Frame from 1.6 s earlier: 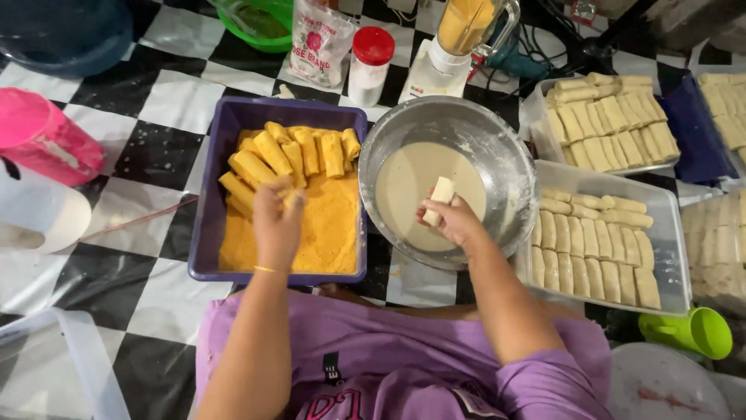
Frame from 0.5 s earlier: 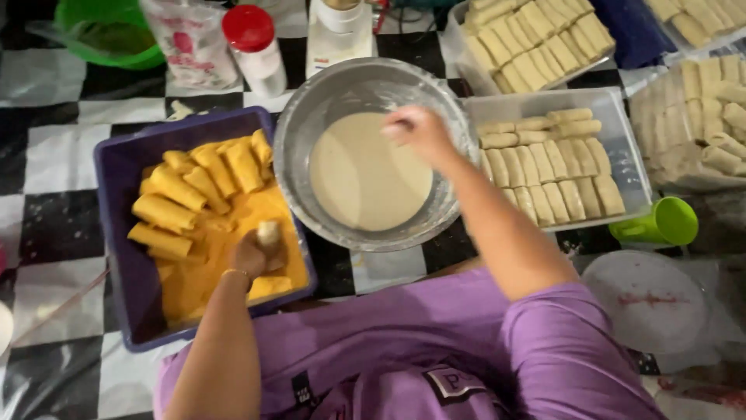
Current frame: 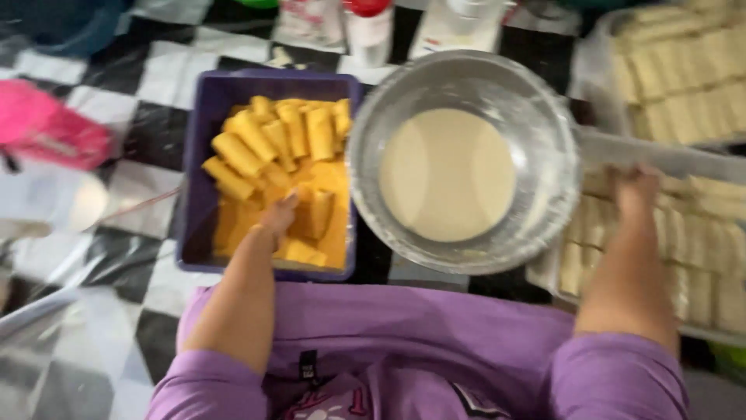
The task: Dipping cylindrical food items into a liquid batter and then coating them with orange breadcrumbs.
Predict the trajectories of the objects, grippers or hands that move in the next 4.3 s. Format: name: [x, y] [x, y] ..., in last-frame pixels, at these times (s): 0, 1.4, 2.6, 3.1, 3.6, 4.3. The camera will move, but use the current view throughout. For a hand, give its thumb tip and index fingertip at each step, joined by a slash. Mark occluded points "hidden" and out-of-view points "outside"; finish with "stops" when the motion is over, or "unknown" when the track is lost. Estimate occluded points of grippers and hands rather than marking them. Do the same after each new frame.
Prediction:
cylindrical pastry roll: [321, 213] [285, 172] [248, 153] stops
cylindrical pastry roll: hidden [469, 152] [374, 187] [317, 191] [333, 208] [346, 194]
left hand: [291, 195]/[297, 203] [294, 192]/[289, 173] [343, 221]/[342, 208] [333, 213]/[314, 199] [309, 176]/[313, 184] [345, 213]/[343, 193]
right hand: [625, 167]/[629, 169] [466, 167]/[473, 152] [368, 199]/[361, 177] [551, 144]/[550, 134] [572, 190]/[577, 193] [614, 148]/[645, 151]

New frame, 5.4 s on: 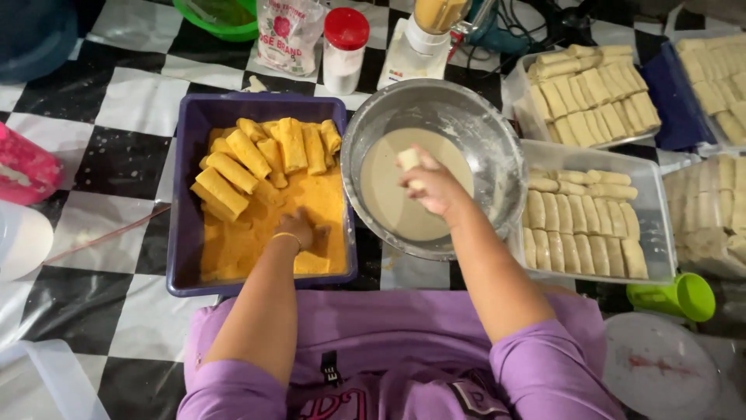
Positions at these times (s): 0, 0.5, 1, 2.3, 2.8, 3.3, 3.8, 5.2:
cylindrical pastry roll: [411, 169] [344, 230] [332, 223] [242, 238] stops
cylindrical pastry roll: hidden hidden hidden [438, 182] [337, 217] [321, 225] [329, 221] [247, 247]
cylindrical pastry roll: hidden hidden hidden hidden hidden hidden [572, 205] [416, 178]
left hand: [322, 231]/[307, 215] [347, 236]/[327, 213] [304, 200]/[305, 207] [322, 227]/[300, 213] [317, 199]/[317, 208] [309, 206]/[294, 217] [331, 223]/[319, 218] [337, 227]/[315, 212]
right hand: [403, 175]/[406, 152] [412, 173]/[406, 168] [541, 217]/[543, 219] [435, 163]/[427, 166] [356, 202]/[356, 199] [561, 207]/[567, 203] [575, 197]/[590, 197] [411, 158]/[405, 157]

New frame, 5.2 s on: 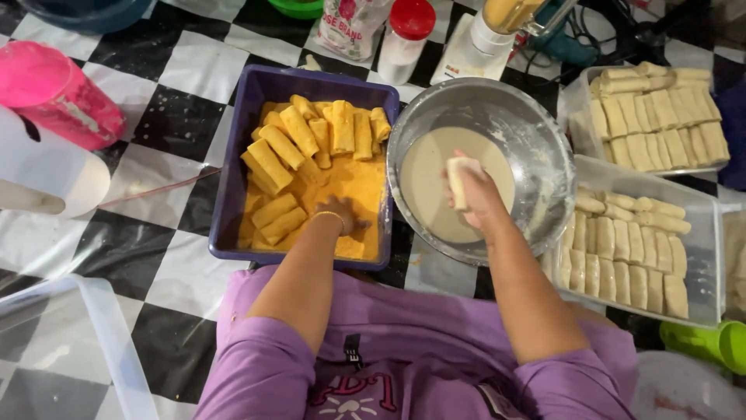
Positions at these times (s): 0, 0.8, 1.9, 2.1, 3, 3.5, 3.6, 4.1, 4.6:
cylindrical pastry roll: [459, 183] [338, 207] [351, 216] [310, 211] hidden hidden hidden hidden hidden
cylindrical pastry roll: hidden hidden [470, 187] [469, 189] [394, 199] [349, 198] [344, 214] [356, 211] [353, 200]
cylindrical pastry roll: hidden hidden hidden hidden hidden hidden hidden [632, 226] [472, 195]
left hand: [369, 222]/[348, 204] [349, 207]/[328, 199] [344, 239]/[345, 217] [303, 225]/[301, 209] [346, 217]/[341, 219] [358, 215]/[338, 205] [347, 199]/[322, 203] [357, 219]/[346, 213] [358, 206]/[357, 189]
right hand: [457, 163]/[451, 160] [619, 222]/[620, 214] [473, 189]/[477, 191] [466, 194]/[473, 184] [403, 207]/[394, 181] [587, 188]/[587, 176] [613, 230]/[615, 228] [631, 221]/[640, 218] [473, 204]/[480, 195]

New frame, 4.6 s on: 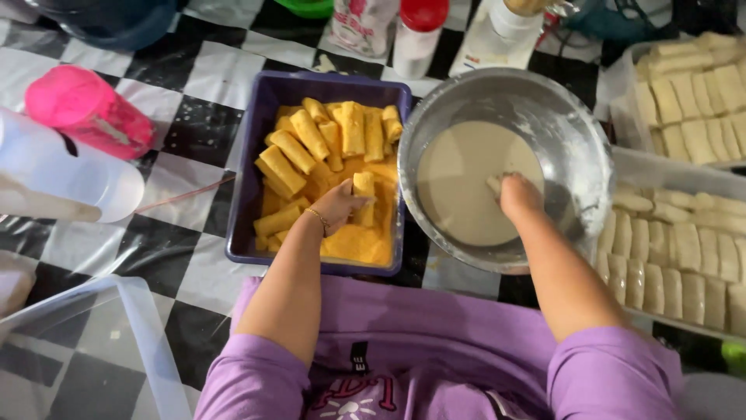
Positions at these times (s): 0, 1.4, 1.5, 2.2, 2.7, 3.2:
cylindrical pastry roll: [364, 198] [334, 125] stops
cylindrical pastry roll: [497, 187] [359, 202] [336, 198] [373, 205] [372, 205] [316, 240]
cylindrical pastry roll: hidden hidden hidden [682, 236] [560, 174] [482, 173]
left hand: [370, 203]/[370, 186] [353, 193]/[354, 191] [336, 178]/[322, 180] [358, 199]/[365, 191] [365, 223]/[371, 205] [361, 207]/[347, 206]
right hand: [498, 196]/[506, 186] [454, 167]/[454, 160] [520, 167]/[518, 158] [692, 243]/[697, 243] [568, 177]/[573, 166] [486, 165]/[483, 162]

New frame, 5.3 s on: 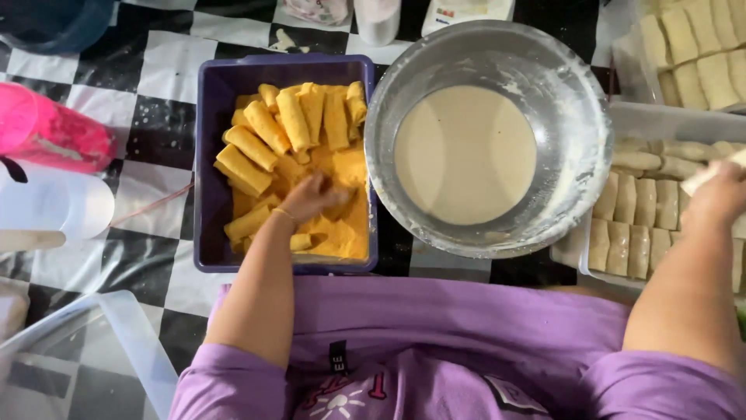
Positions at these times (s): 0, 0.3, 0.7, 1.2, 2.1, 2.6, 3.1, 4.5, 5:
cylindrical pastry roll: [339, 198] [342, 183] [340, 214] [333, 208] [333, 208] [333, 208] [333, 208] [333, 208] [344, 196]
cylindrical pastry roll: [713, 173] [526, 138] [459, 154] [430, 154] [316, 171] [330, 180] [330, 188] [213, 112] [213, 112]
cylindrical pastry roll: hidden hidden hidden hidden hidden hidden [629, 235] [468, 136] [470, 149]
left hand: [337, 194]/[335, 190] [346, 209]/[345, 182] [367, 203]/[357, 193] [350, 170]/[344, 157] [318, 177]/[310, 172] [313, 162]/[313, 165] [344, 190]/[322, 180] [245, 132]/[237, 141] [349, 206]/[340, 192]
right hand: [729, 166]/[721, 166] [529, 140]/[538, 122] [459, 149]/[465, 133] [427, 138]/[427, 141] [507, 140]/[508, 130] [628, 216]/[632, 217] [622, 226]/[637, 240] [468, 117]/[471, 121] [464, 121]/[462, 117]

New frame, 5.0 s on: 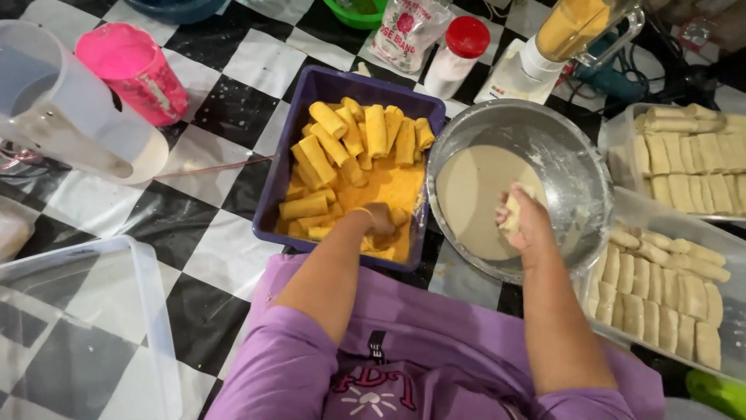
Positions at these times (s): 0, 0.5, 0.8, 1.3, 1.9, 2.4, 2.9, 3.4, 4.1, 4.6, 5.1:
cylindrical pastry roll: [514, 210] [415, 219] [377, 213] [377, 208] [397, 206] [355, 200] [308, 192] stops
cylindrical pastry roll: hidden hidden hidden hidden [576, 230] [498, 208] [509, 211] [412, 213] [372, 210] [404, 211] [356, 166]
cylindrical pastry roll: hidden hidden hidden hidden hidden hidden hidden hidden hidden [632, 257] [501, 206]
left hand: [396, 230]/[386, 216] [392, 198]/[382, 199] [377, 213]/[367, 207] [365, 182]/[356, 186] [381, 223]/[389, 204] [358, 186]/[337, 168] [412, 214]/[390, 194] [397, 179]/[383, 199] [364, 186]/[350, 189] [396, 225]/[403, 211] [370, 188]/[359, 170]
right hand: [519, 186]/[516, 182] [419, 210]/[421, 208] [523, 210]/[527, 204] [594, 295]/[601, 308] [582, 236]/[584, 228] [500, 203]/[501, 197] [508, 191]/[497, 199] [416, 203]/[415, 198] [624, 319]/[631, 323] [639, 255]/[632, 247] [496, 211]/[503, 200]

